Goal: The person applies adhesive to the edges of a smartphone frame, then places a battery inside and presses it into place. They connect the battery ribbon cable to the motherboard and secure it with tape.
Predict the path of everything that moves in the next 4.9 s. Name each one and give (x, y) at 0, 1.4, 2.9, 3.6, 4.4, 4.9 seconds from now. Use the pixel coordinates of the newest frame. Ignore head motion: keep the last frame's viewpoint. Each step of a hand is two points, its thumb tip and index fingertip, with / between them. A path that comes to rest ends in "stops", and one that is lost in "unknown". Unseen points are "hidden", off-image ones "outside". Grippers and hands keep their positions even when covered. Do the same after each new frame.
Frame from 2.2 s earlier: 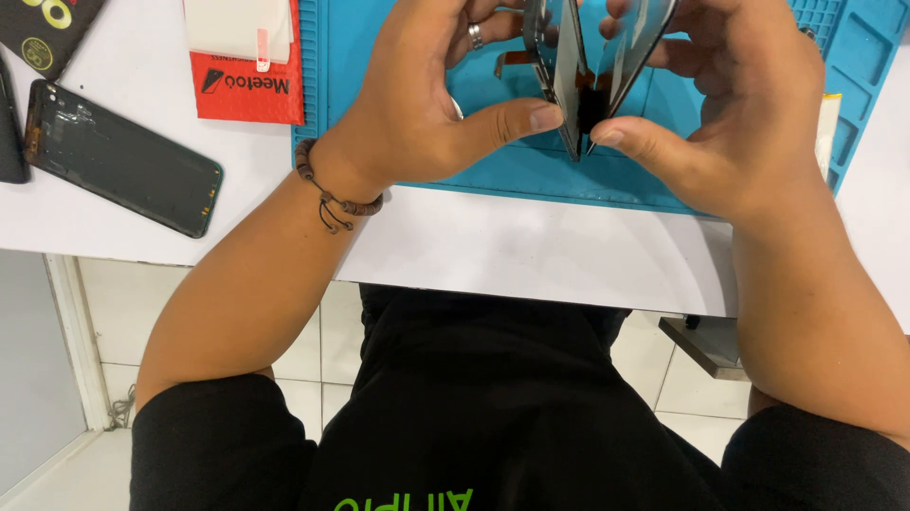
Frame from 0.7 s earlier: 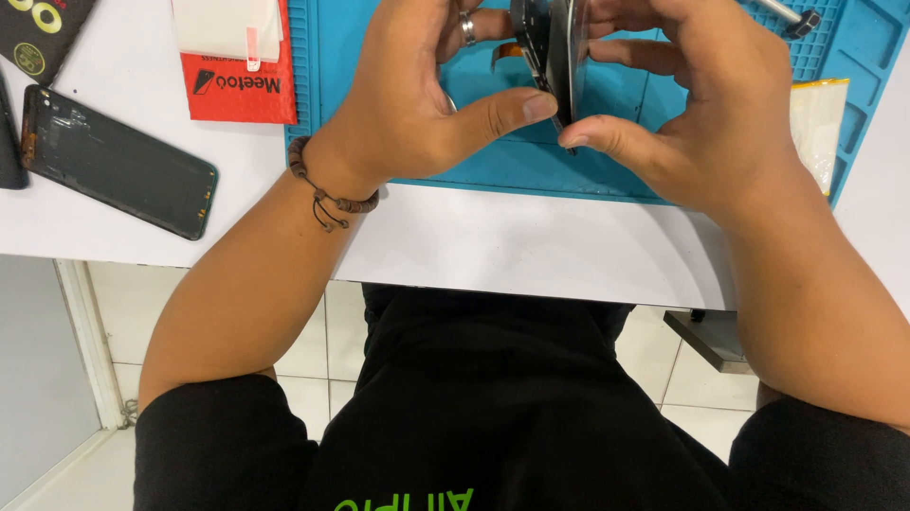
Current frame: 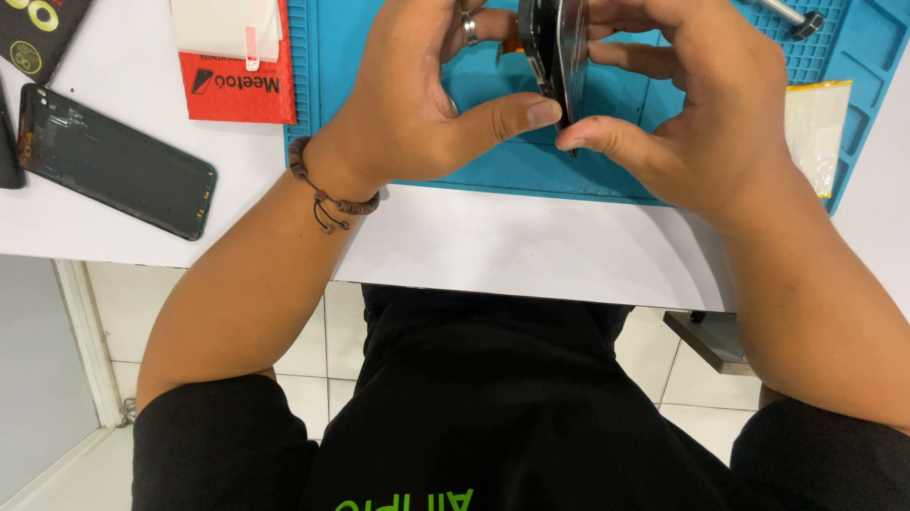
open smartphone frame with orange ribbon cables: (543, 54) (535, 55) (590, 14) (587, 28) stops
black replacement screen with OG Plus film: (572, 57) (557, 54) (590, 14) (587, 28) stops
left hand: (561, 104)/outside (553, 108)/outside outside/(482, 14) outside/(394, 36) outside outside
right hand: (560, 152)/(610, 2) (544, 145)/(578, 15) (691, 14)/outside (692, 40)/(737, 2) (683, 16)/(740, 29) (687, 15)/(748, 0)

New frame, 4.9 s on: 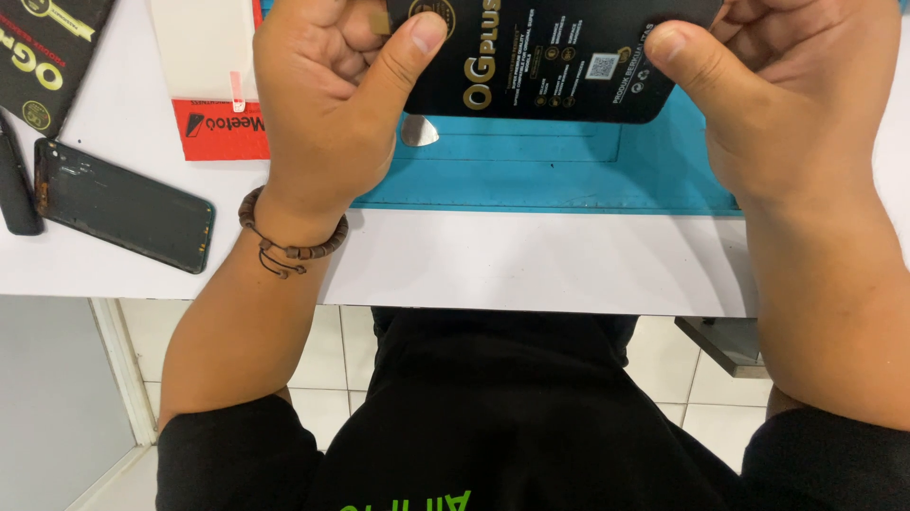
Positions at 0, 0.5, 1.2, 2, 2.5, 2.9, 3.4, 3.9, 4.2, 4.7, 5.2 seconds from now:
open smartphone frame with orange ribbon cables: (547, 50) (557, 32) (569, 30) (565, 30) (575, 30) (571, 36) (572, 38) (565, 47) stops
black replacement screen with OG Plus film: (547, 50) (557, 32) (569, 30) (565, 30) (575, 30) (571, 36) (572, 38) (566, 49) (559, 56) (560, 48) (560, 47)
left hand: (428, 17)/(403, 20) (458, 51)/(457, 8) (444, 57)/(459, 53) (429, 55)/(388, 114) (415, 60)/(372, 108) (411, 42)/(380, 123) (384, 49)/(418, 83) (397, 27)/(388, 81) (401, 29)/(373, 86) (435, 28)/outside (448, 40)/outside
right hand: (654, 28)/(714, 9) (653, 22)/outside (684, 24)/outside (682, 30)/outside (706, 29)/outside (698, 32)/outside (713, 33)/outside (689, 46)/outside (680, 52)/(721, 8) (674, 32)/outside (659, 39)/outside

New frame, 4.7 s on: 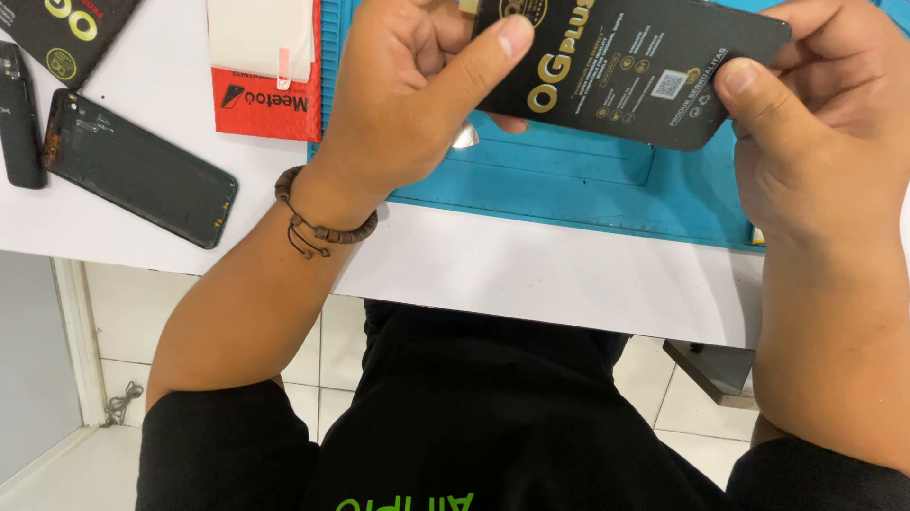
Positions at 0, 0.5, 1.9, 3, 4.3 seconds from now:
open smartphone frame with orange ribbon cables: (626, 68) (625, 68) (632, 30) (597, 64) (586, 115)
black replacement screen with OG Plus film: (626, 68) (625, 68) (635, 29) hidden hidden
left hand: (522, 31)/outside (526, 46)/(521, 5) (553, 113)/(533, 10) (536, 98)/outside (603, 259)/(590, 38)
right hand: (730, 68)/(747, 42) (714, 73)/(737, 38) (709, 70)/(740, 24) (714, 146)/(740, 156) (658, 174)/(726, 151)

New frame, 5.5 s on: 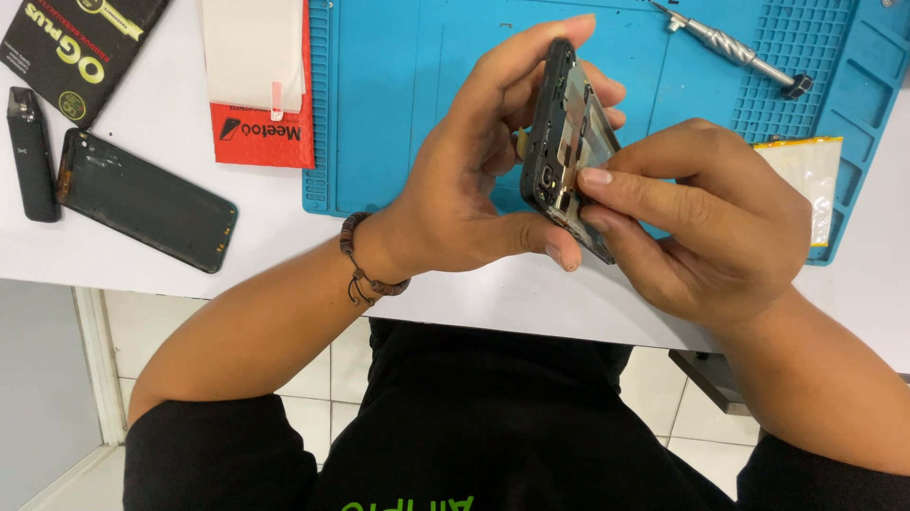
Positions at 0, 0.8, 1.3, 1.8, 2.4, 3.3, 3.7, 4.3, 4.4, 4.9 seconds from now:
open smartphone frame with orange ribbon cables: (576, 149) (568, 141) (567, 140) (569, 144) (560, 122) (590, 87) (580, 94) (584, 98) stops
left hand: (565, 274)/(569, 29) (576, 249)/(566, 25) (583, 245)/(562, 35) (556, 228)/(554, 13) (524, 139)/(548, 40) (553, 126)/(563, 102) (539, 117)/(537, 124) (536, 121)/(531, 132) (536, 122)/(536, 132) (545, 123)/(539, 129)
right hand: (591, 197)/(598, 177) (589, 190)/(589, 169) (592, 196)/(586, 170) (667, 157)/(700, 43) (609, 163)/(606, 111) (591, 146)/(639, 102) (575, 159)/(622, 108) stops

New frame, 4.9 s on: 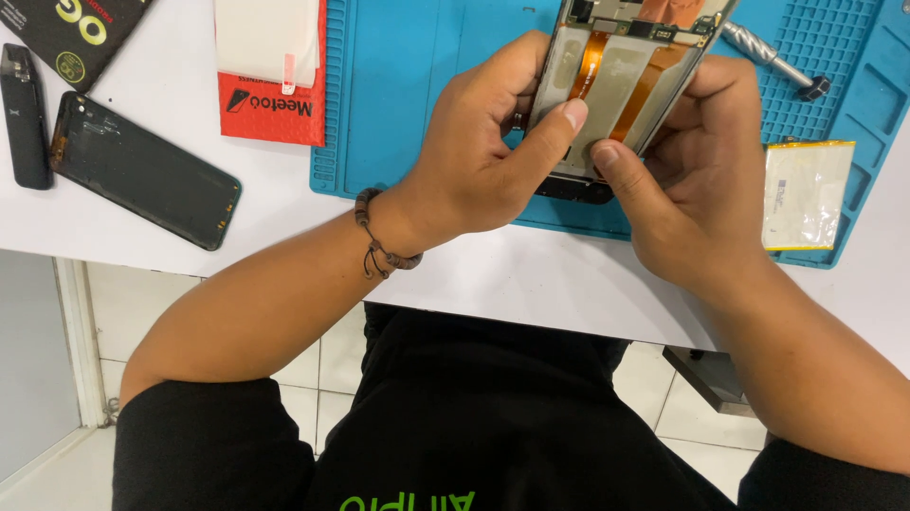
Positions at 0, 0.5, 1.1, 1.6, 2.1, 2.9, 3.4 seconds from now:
open smartphone frame with orange ribbon cables: (621, 80) (619, 84) (634, 88) (650, 108) (645, 106) (631, 110) (627, 107)
left hand: (578, 104)/(569, 111) (564, 94)/(546, 118) (579, 111)/(582, 99) (599, 132)/(597, 118) (585, 119)/(586, 118) (579, 112)/(559, 129) (578, 104)/(586, 110)
right hand: (599, 145)/(656, 96) (591, 152)/(643, 108) (583, 148)/(652, 88) (601, 143)/(638, 99) (588, 149)/(642, 102) (578, 159)/(626, 105) (571, 159)/(621, 95)

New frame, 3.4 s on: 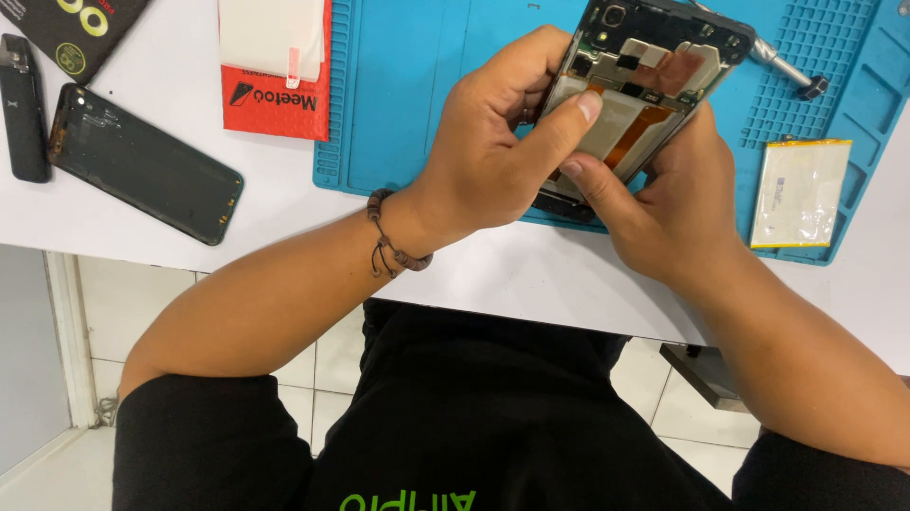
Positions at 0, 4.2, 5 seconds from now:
open smartphone frame with orange ribbon cables: (633, 104) (509, 89) (510, 122)
left hand: (587, 99)/(595, 105) (476, 51)/outside (491, 82)/(549, 46)
right hand: (576, 156)/(626, 92) outside (693, 22)/outside

